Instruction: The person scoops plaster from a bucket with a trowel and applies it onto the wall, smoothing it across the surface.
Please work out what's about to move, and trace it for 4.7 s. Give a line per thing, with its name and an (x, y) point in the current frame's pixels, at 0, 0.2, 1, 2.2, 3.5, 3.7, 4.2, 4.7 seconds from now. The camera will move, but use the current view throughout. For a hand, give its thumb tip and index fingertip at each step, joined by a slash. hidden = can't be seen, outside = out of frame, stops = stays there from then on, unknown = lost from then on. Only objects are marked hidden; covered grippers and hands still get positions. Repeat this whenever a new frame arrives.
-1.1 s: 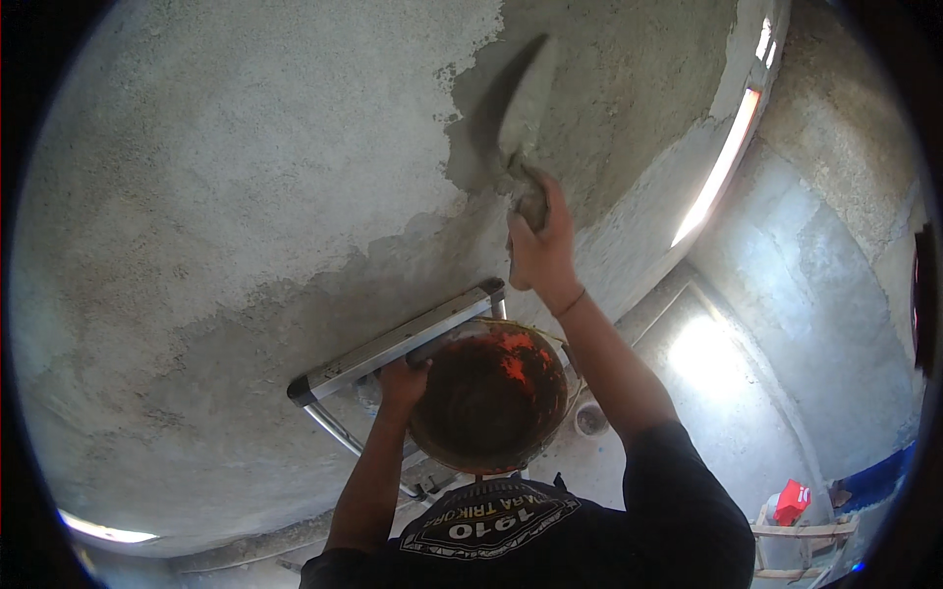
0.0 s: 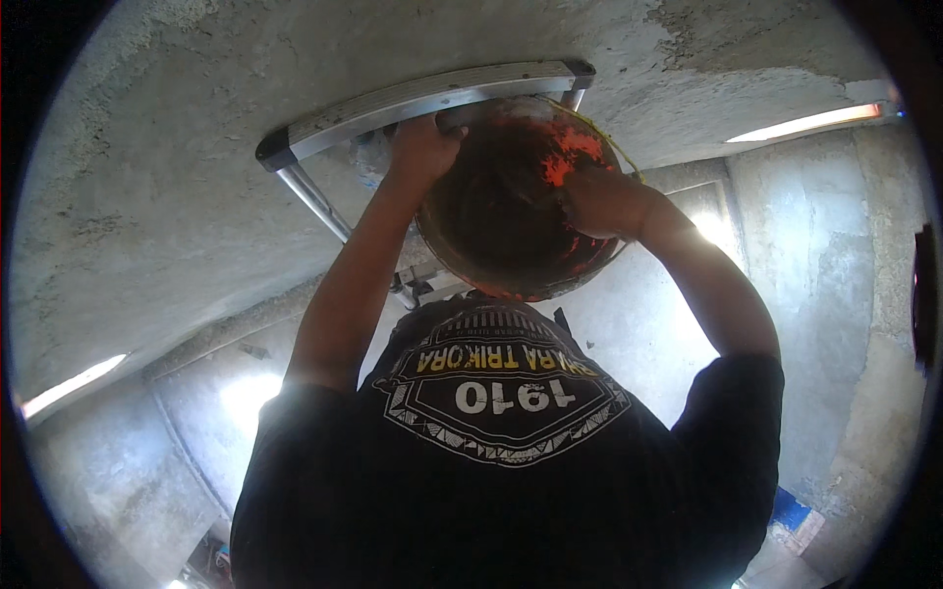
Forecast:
pointed steel trowel: (533, 188) (522, 193) (535, 227) (808, 137) hidden hidden hidden hidden
right hand: (581, 208)/(578, 201) (570, 216)/(568, 210) (597, 215)/(587, 230) (768, 347)/(781, 201) unknown

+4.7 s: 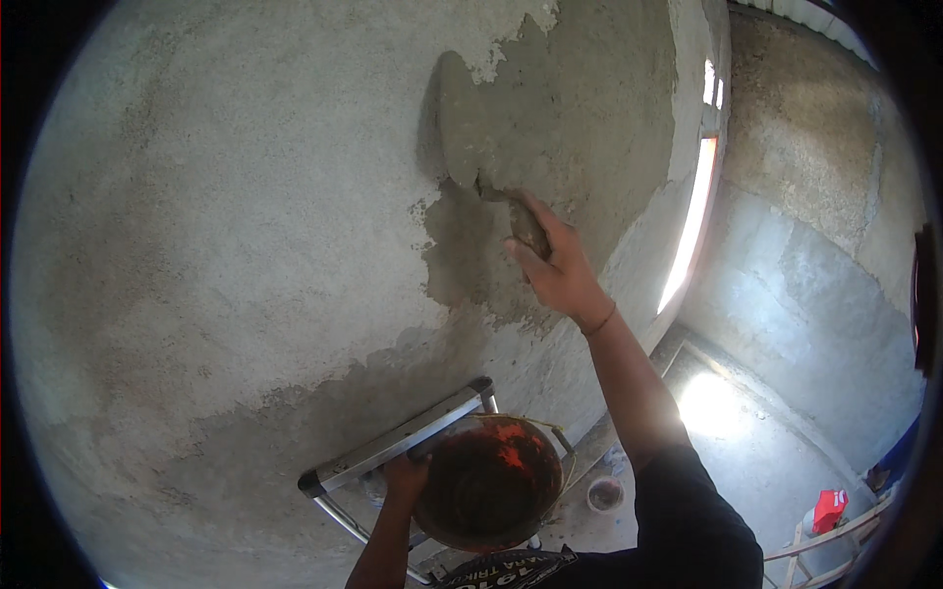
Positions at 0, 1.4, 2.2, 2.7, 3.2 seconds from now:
pointed steel trowel: (477, 159) (530, 128) (432, 218) (517, 475) (496, 482)
right hand: (516, 241)/(521, 193) (522, 196)/(542, 159) (514, 303)/(500, 250) (579, 470)/(550, 456) (525, 481)/(525, 476)

